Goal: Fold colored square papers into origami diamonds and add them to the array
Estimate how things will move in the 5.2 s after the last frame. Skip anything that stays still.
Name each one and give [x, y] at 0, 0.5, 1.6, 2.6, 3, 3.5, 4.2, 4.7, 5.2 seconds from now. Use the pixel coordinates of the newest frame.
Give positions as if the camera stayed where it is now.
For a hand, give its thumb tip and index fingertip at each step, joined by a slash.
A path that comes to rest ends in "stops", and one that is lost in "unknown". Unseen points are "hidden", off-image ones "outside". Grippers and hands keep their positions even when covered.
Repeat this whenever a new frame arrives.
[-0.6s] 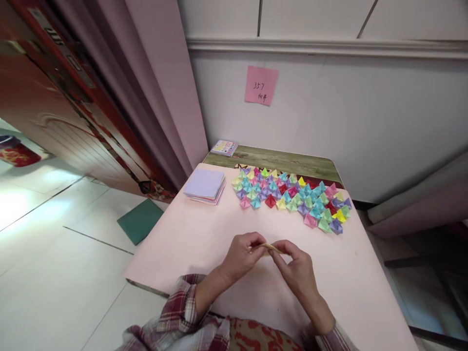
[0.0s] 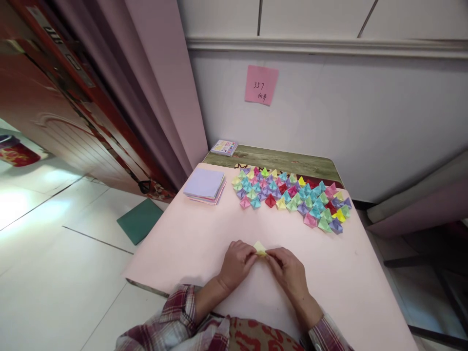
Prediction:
pale yellow origami paper: [260, 250] [258, 250] [267, 269] [266, 301] [271, 288] [276, 283] [305, 273] [281, 210] [275, 208]
left hand: [256, 256]/[257, 256] [252, 252]/[254, 255] [265, 270]/[265, 269] [270, 283]/[261, 293] [275, 292]/[269, 296] [277, 303]/[271, 307] [274, 261]/[269, 254] [266, 206]/[265, 209] [271, 210]/[268, 208]
right hand: [270, 257]/[266, 255] [266, 251]/[268, 249] [267, 273]/[273, 274] [273, 290]/[274, 295] [278, 285]/[278, 291] [285, 286]/[284, 288] [315, 278]/[310, 280] [288, 213]/[285, 217] [281, 211]/[281, 216]

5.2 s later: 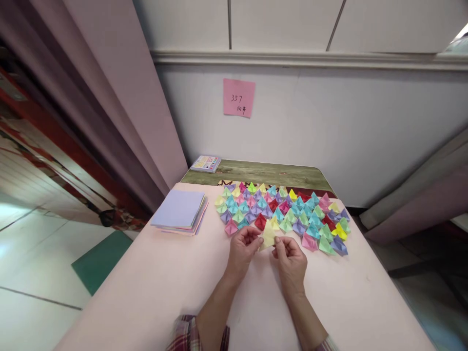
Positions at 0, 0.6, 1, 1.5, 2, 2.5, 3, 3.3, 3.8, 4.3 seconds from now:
pale yellow origami paper: [268, 236] [269, 239] [269, 240] [268, 240] [268, 239] [268, 241] [268, 245] [268, 249] [271, 256] [268, 246]
left hand: [264, 239]/[260, 236] [266, 242]/[261, 240] [266, 242]/[261, 242] [266, 242]/[262, 241] [268, 241]/[266, 244] [268, 243]/[267, 249] [268, 243]/[270, 250] [270, 249]/[269, 255] [271, 252]/[270, 261] [272, 254]/[266, 251]
right hand: [276, 239]/[277, 244] [278, 241]/[280, 247] [278, 242]/[279, 247] [277, 242]/[278, 247] [277, 243]/[279, 246] [277, 243]/[276, 247] [274, 244]/[270, 238] [274, 249]/[273, 248] [272, 258]/[268, 267] [271, 250]/[268, 256]

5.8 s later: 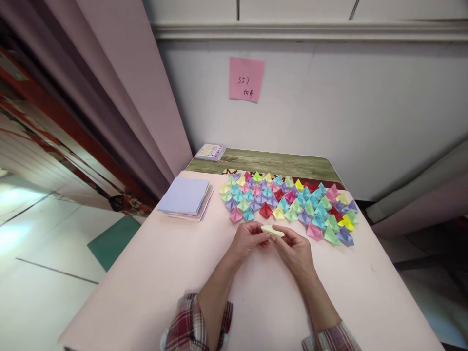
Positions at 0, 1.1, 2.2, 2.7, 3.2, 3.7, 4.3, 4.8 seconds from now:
right hand: [273, 237]/[273, 228] [276, 233]/[275, 229] [279, 235]/[277, 238] [280, 237]/[277, 240] [273, 236]/[274, 232] [274, 236]/[272, 231] [280, 240]/[270, 235] [276, 238]/[272, 232]

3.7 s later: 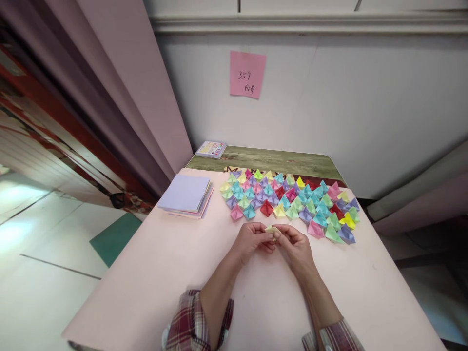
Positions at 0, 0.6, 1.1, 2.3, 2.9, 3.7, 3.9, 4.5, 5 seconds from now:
pale yellow origami paper: [271, 230] [271, 230] [272, 228] [275, 227] [273, 230] [277, 251] [277, 251] [278, 252] [273, 240]
left hand: [278, 236]/[273, 237] [275, 232]/[272, 235] [276, 236]/[274, 235] [278, 234]/[274, 220] [275, 232]/[274, 231] [256, 218]/[255, 231] [265, 226]/[264, 234] [274, 244]/[278, 247] [266, 234]/[272, 236]
right hand: [275, 233]/[273, 229] [281, 238]/[271, 233] [277, 236]/[273, 229] [279, 234]/[277, 221] [277, 232]/[273, 229] [295, 226]/[289, 224] [292, 228]/[290, 230] [280, 247]/[283, 252] [283, 238]/[284, 242]

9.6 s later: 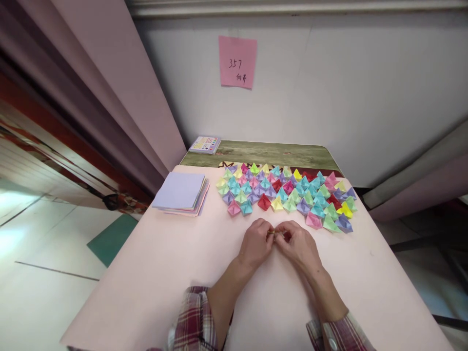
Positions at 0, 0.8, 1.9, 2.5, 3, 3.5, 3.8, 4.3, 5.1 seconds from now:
pale yellow origami paper: [273, 233] [270, 231] [271, 236] [276, 233] [276, 235] [275, 236] [274, 235] [275, 217] [256, 209]
left hand: [269, 235]/[274, 236] [265, 230]/[266, 233] [266, 230]/[268, 232] [266, 230]/[268, 233] [269, 231]/[270, 234] [264, 219]/[266, 227] [261, 215]/[263, 226] [297, 284]/[280, 286] [260, 299]/[258, 304]
right hand: [280, 235]/[277, 234] [275, 233]/[275, 239] [275, 232]/[274, 239] [277, 235]/[275, 226] [283, 233]/[283, 240] [286, 231]/[287, 227] [283, 241]/[284, 244] [286, 228]/[281, 227] [269, 226]/[267, 225]

